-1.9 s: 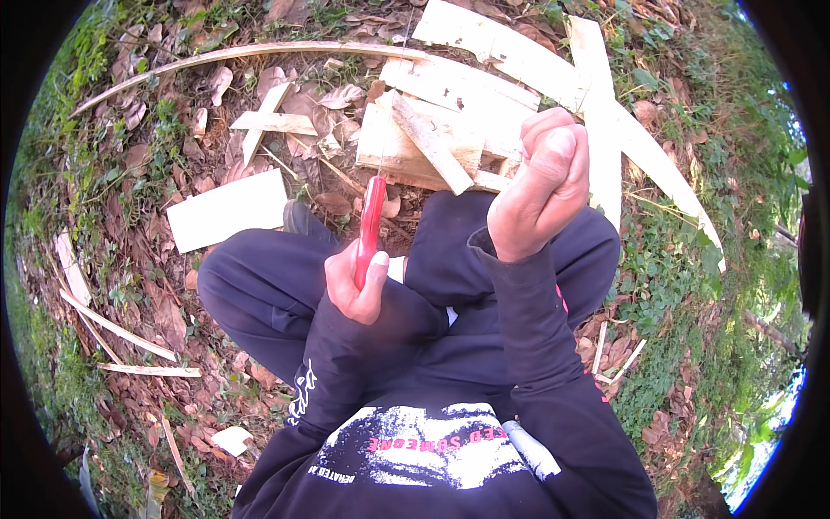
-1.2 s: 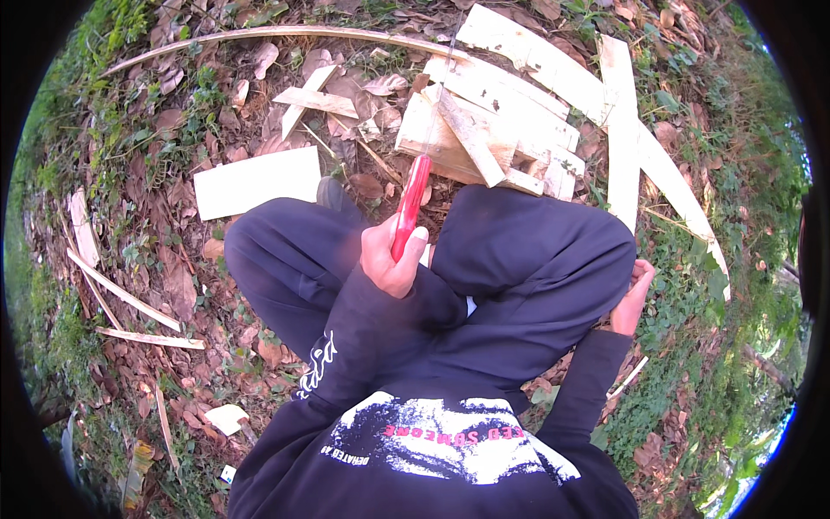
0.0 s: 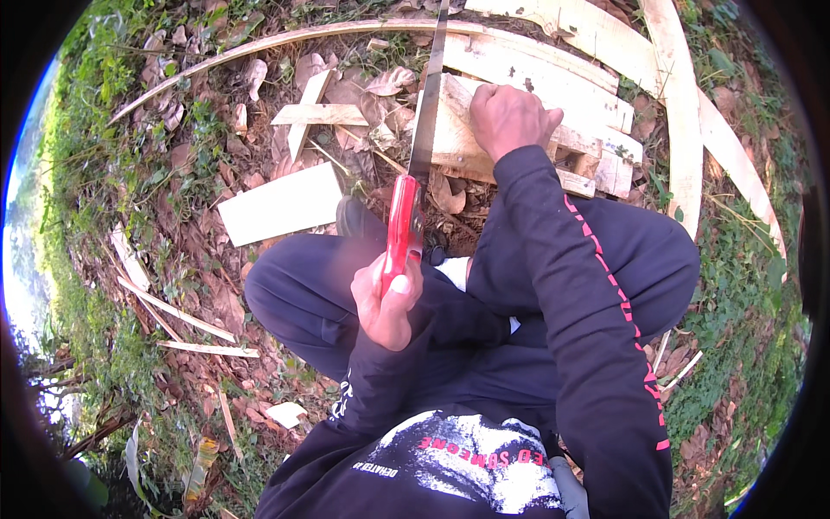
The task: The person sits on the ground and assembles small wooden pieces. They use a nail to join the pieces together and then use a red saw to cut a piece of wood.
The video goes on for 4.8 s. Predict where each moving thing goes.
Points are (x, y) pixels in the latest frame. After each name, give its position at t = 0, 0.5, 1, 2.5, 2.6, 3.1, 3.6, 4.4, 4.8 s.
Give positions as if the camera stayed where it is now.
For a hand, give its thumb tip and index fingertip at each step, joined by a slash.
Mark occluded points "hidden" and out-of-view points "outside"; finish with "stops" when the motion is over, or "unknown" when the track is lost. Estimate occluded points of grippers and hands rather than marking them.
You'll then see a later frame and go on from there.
red-handled saw: (407, 184) (421, 198) (425, 188) (435, 178) (427, 221) (426, 215) (422, 208) (439, 130) (431, 132)
left hand: (403, 276)/(408, 291) (412, 282)/(414, 303) (414, 270)/(422, 292) (435, 261)/(439, 278) (424, 296)/(430, 306) (419, 290)/(423, 307) (410, 284)/(413, 306) (435, 216)/(440, 244) (425, 227)/(434, 259)
right hand: (492, 89)/(495, 116) (493, 87)/(497, 113) (491, 88)/(494, 111) (493, 82)/(508, 96) (493, 82)/(510, 96) (489, 78)/(499, 93) (470, 161)/(501, 91) (467, 162)/(491, 99) (468, 162)/(492, 100)

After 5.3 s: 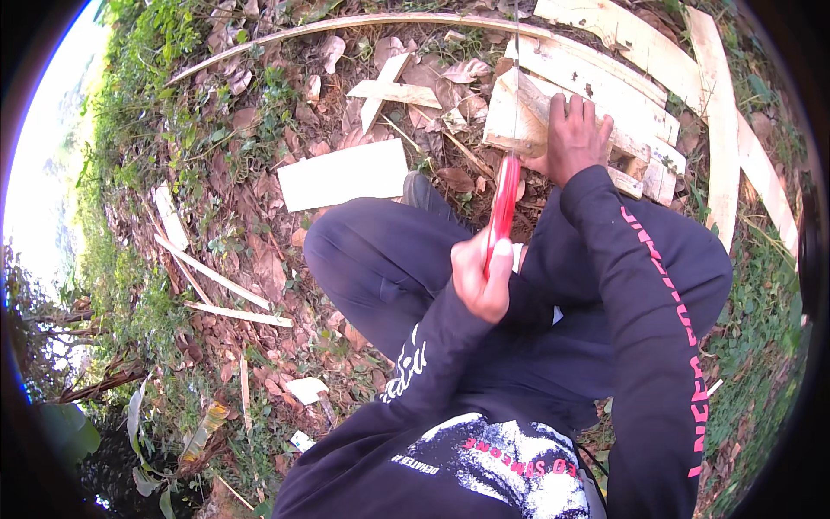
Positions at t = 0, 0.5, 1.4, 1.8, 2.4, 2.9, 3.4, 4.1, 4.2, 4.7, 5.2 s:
red-handled saw: (510, 165) (499, 192) (505, 153) (505, 139) (508, 134) (505, 158) (503, 169) (498, 190) (506, 147) (515, 110) (501, 173)
short narrow wooden slat: (538, 103) (547, 106) (540, 98) (530, 100) (517, 93) (516, 92) (518, 91) (516, 89) (518, 89) (513, 82) (521, 93)
left hand: (506, 230)/(508, 256) (497, 253)/(502, 265) (500, 232)/(503, 251) (492, 211)/(503, 242) (498, 214)/(505, 241) (492, 225)/(499, 255) (491, 238)/(500, 259) (487, 248)/(493, 280) (493, 218)/(497, 255) (506, 194)/(510, 228) (511, 274)/(506, 242)
right hand: (532, 157)/(560, 100) (536, 160)/(566, 101) (559, 87)/(567, 112) (538, 82)/(564, 112) (521, 81)/(562, 106) stops

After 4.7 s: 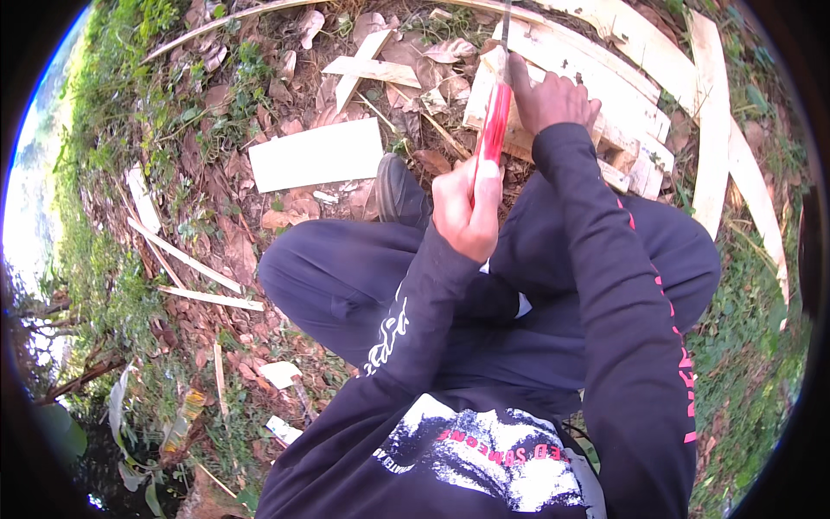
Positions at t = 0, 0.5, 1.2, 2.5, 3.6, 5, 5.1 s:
red-handled saw: (501, 93) (482, 158) (475, 164) (481, 172) (484, 138) (494, 91) (494, 102)
left hand: (486, 181)/(489, 217) (487, 265)/(484, 231) (474, 247)/(473, 235) (479, 241)/(479, 216) (479, 217)/(480, 203) (490, 189)/(489, 190) (492, 188)/(490, 191)

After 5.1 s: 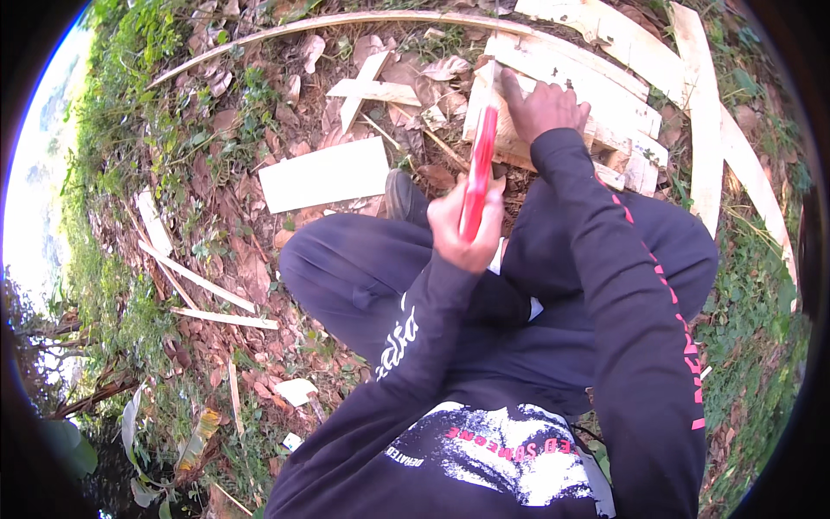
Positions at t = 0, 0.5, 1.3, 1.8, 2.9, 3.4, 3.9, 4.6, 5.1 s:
red-handled saw: (489, 114) (469, 178) (483, 151) (496, 85) (471, 193) (466, 206) (468, 192) (478, 130) (477, 146)
left hand: (493, 196)/(492, 199) (468, 250)/(470, 231) (481, 235)/(479, 214) (508, 166)/(507, 170) (467, 304)/(472, 267) (450, 285)/(467, 283) (448, 272)/(467, 269) (465, 204)/(484, 210) (464, 223)/(482, 228)
right hand: (502, 74)/(541, 96) (505, 72)/(544, 95) (503, 77)/(542, 94) (509, 71)/(548, 87) (515, 91)/(540, 85) (508, 64)/(535, 93) (507, 73)/(525, 95) stops

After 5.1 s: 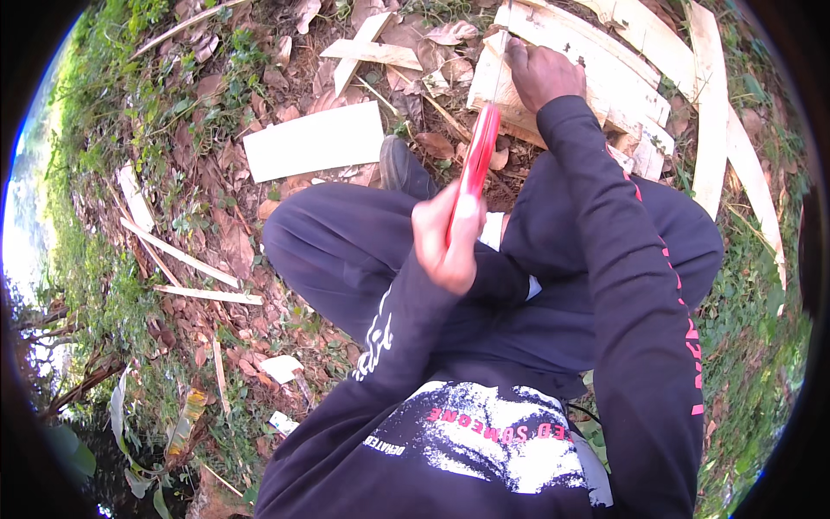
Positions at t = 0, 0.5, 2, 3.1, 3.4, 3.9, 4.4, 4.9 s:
red-handled saw: (489, 113) (476, 169) (482, 145) (483, 153) (480, 166) (497, 94) (495, 93) (479, 162)
left hand: (472, 195)/(488, 202) (453, 254)/(471, 224) (466, 209)/(487, 215) (458, 236)/(479, 218) (460, 242)/(478, 217) (478, 169)/(490, 187) (476, 171)/(488, 186) (452, 247)/(471, 216)

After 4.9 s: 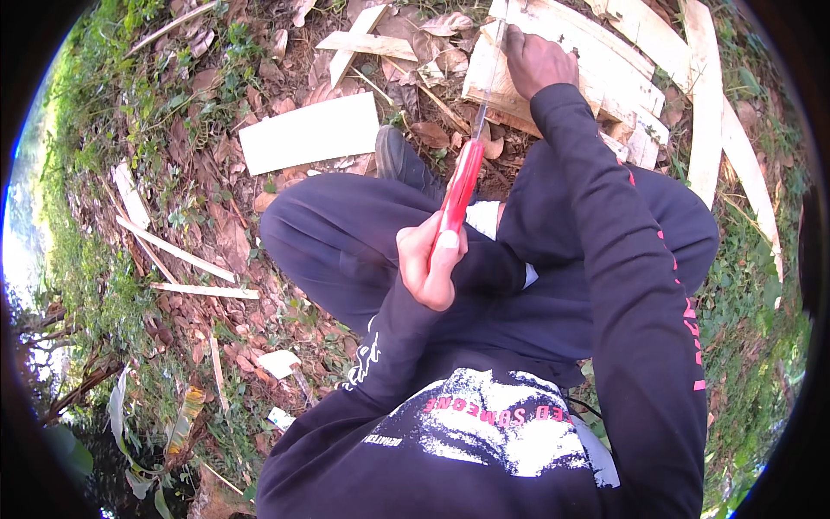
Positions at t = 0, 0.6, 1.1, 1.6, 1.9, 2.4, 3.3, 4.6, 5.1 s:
red-handled saw: (473, 148) (507, 63) (302, 72) (307, 73) (312, 69) (319, 67) (483, 96) (486, 102) (489, 129)
short narrow wooden slat: (498, 36) (491, 37) (523, 60) (527, 57) (540, 58) (550, 53) (527, 64) (513, 70) (514, 70)
left hand: (449, 231)/(467, 202) (502, 141)/(502, 144) (307, 145)/(334, 145) (318, 105)/(345, 115) (332, 97)/(354, 97) (352, 106)/(367, 113) (469, 180)/(478, 176) (469, 195)/(477, 189) (475, 226)/(482, 217)
right hand: (510, 27)/(519, 54) (508, 32)/(515, 52) (525, 83)/(543, 56) (547, 86)/(552, 63) (563, 81)/(562, 63) (583, 47)/(571, 44) (541, 56)/(544, 41) (534, 36)/(541, 48) (533, 35)/(539, 43)

